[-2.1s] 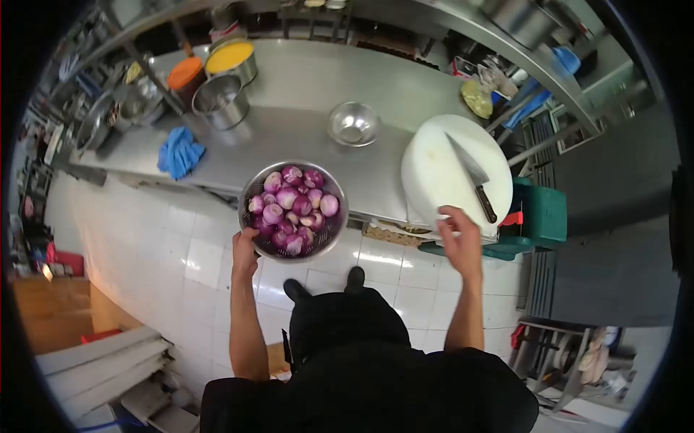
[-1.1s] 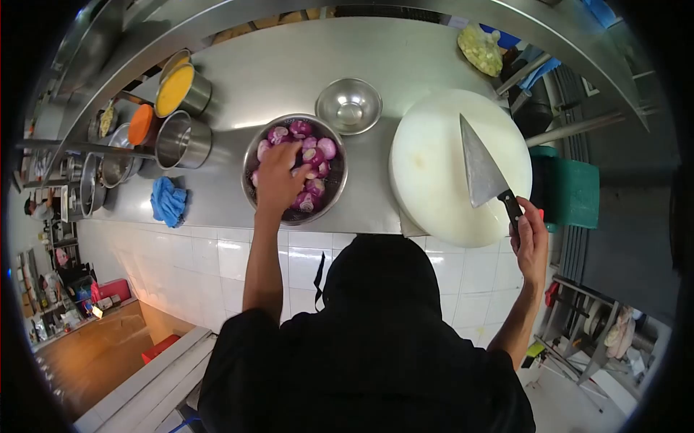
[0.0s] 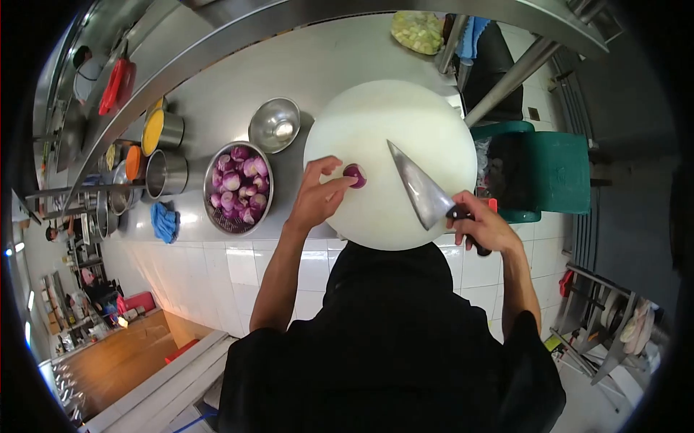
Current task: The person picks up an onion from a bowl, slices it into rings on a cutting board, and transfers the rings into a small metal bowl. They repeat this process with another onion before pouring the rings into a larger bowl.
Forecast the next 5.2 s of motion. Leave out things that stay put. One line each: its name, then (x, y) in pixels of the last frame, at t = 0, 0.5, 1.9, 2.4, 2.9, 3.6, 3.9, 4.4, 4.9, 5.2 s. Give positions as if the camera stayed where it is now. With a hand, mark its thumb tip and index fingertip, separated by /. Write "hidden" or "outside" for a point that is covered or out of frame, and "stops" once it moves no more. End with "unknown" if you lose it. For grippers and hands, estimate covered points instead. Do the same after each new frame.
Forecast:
wide knife with dark wooden handle: (435, 201) (420, 196) (422, 131) stops
chef's knife with red handle: (491, 205) (491, 205) (606, 208) (526, 232) (427, 196) (377, 177) (367, 202) (367, 204) (360, 176) (363, 200)
peeled red onion: (354, 175) (362, 177) (365, 177) (331, 168) (330, 173) (337, 174) stops
left hand: (345, 189)/(354, 180) (359, 189)/(363, 178) (361, 188)/(367, 175) (333, 179)/(334, 165) (329, 184)/(329, 173) (334, 185)/(335, 173) stops
right hand: (455, 224)/(450, 208) (429, 214)/(433, 208) (633, 274)/(633, 268) (479, 285)/(500, 258) (432, 252)/(436, 228) (400, 216)/(405, 208) (403, 246)/(401, 237) (403, 251)/(403, 240) (386, 218)/(387, 208) (397, 250)/(399, 240)

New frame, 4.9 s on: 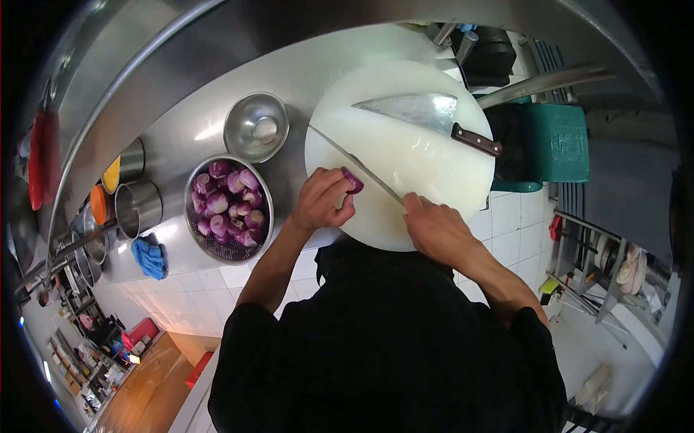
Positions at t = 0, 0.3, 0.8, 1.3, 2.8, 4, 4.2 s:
chef's knife with red handle: (376, 179) (389, 210) (378, 198) (384, 203) (379, 186) (386, 208) (384, 206)
right hand: (415, 224)/(414, 213) (440, 262)/(441, 252) (415, 235)/(415, 226) (431, 251)/(431, 241) (418, 224)/(416, 212) (430, 255)/(430, 245) (426, 251)/(426, 241)

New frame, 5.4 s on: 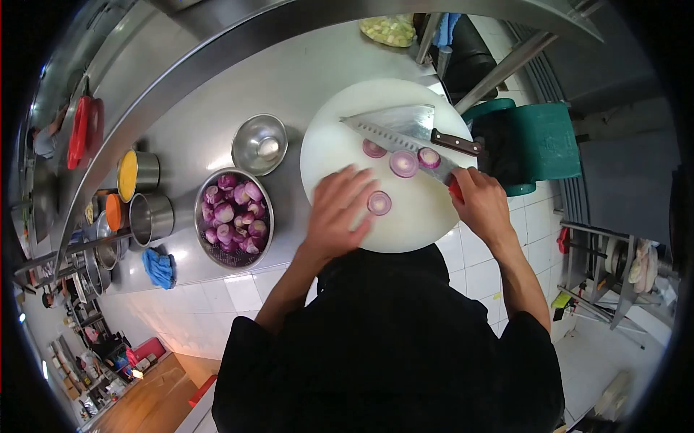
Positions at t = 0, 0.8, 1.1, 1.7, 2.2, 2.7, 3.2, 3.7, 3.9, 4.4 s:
chef's knife with red handle: (414, 150) (471, 167) (472, 202) (440, 236) (406, 253) (408, 258) (405, 254) (404, 255) stops
peeled red onion: hidden (341, 185) (341, 185) (367, 220) stops
red onion slices: (403, 163) (388, 144) (387, 159) stops
left hand: (368, 212)/(369, 180) (413, 189)/(403, 143) (310, 160)/(302, 139) (353, 226)/(363, 212) (358, 225)/(369, 218) stops
right hand: (456, 191)/(460, 179) (509, 186)/(509, 180) (521, 229)/(522, 220) (466, 262)/(468, 263) (419, 280)/(420, 283) (419, 285)/(423, 289) (416, 283)/(418, 287) (416, 284)/(422, 289) (415, 287)/(422, 292) (409, 287)/(416, 291)

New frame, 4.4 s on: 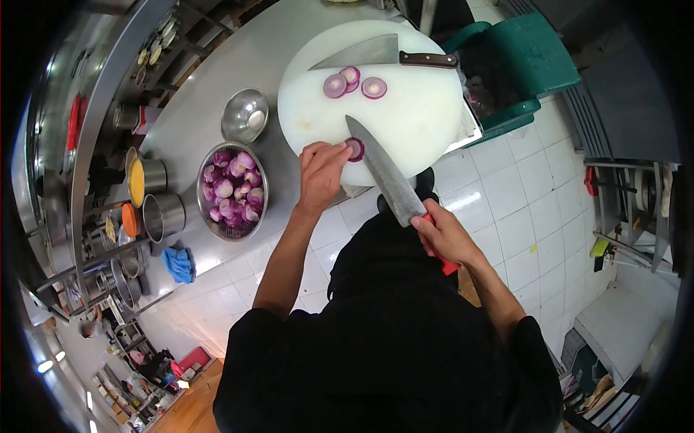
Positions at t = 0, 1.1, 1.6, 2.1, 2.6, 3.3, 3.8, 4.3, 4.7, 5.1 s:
chef's knife with red handle: (396, 188) (386, 188) (387, 191) (408, 186) (391, 183) (388, 184) (381, 180) (394, 193) (379, 183) (385, 185)
peeled red onion: (354, 149) (353, 147) (351, 142) (360, 154) (358, 149) (358, 145) (358, 147) (359, 148) (357, 147) (345, 137)
right hand: (413, 219)/(423, 225) (399, 220)/(408, 223) (400, 222)/(411, 227) (427, 211)/(439, 215) (403, 207)/(411, 213) (398, 211)/(406, 218) (389, 206)/(397, 208) (404, 220)/(415, 224) (387, 209)/(396, 213) (399, 206)/(412, 206)

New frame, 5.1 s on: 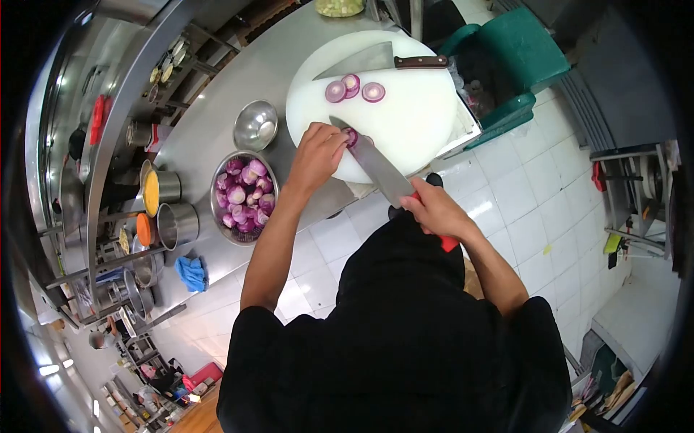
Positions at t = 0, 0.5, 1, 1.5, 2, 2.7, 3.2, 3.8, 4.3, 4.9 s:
chef's knife with red handle: (388, 180) (453, 164) (472, 129) (471, 104) (404, 108) (284, 92) (272, 91) (391, 107) (398, 117) (409, 100)
peeled red onion: (348, 136) (364, 148) (321, 100) (338, 104) hidden hidden hidden hidden hidden hidden
red onion slices: (351, 88) (351, 88) (351, 88) (364, 110) (368, 102) (262, 123) (259, 132) stops
left hand: (346, 148)/(349, 140) (369, 159)/(365, 137) (335, 99)/(318, 86) (365, 96)/(348, 88) (366, 99)/(341, 87) (230, 113)/(229, 113) (247, 126)/(235, 116) (235, 203)/(225, 191) (231, 190)/(220, 184) (235, 152)/(232, 140)
right hand: (403, 199)/(416, 199) (473, 190)/(478, 195) (506, 140)/(509, 144) (504, 107)/(512, 107) (425, 107)/(439, 105) (297, 79)/(299, 77) (286, 70)/(288, 68) (438, 116)/(424, 108) (444, 129)/(431, 114) (456, 114)/(442, 98)

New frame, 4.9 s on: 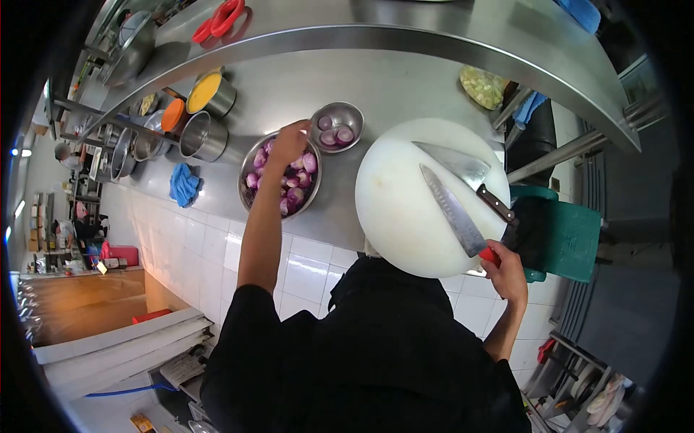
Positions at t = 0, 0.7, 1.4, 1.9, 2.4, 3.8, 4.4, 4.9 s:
red onion slices: (335, 133) (341, 136) (345, 137) (345, 145) (345, 142) stops
left hand: (304, 135)/(309, 122) (341, 129)/(345, 123) (343, 124)/(349, 121) (349, 138)/(352, 136) (349, 135)/(351, 131) (335, 144)/(338, 130) (345, 131)/(339, 125) (342, 128)/(344, 122)

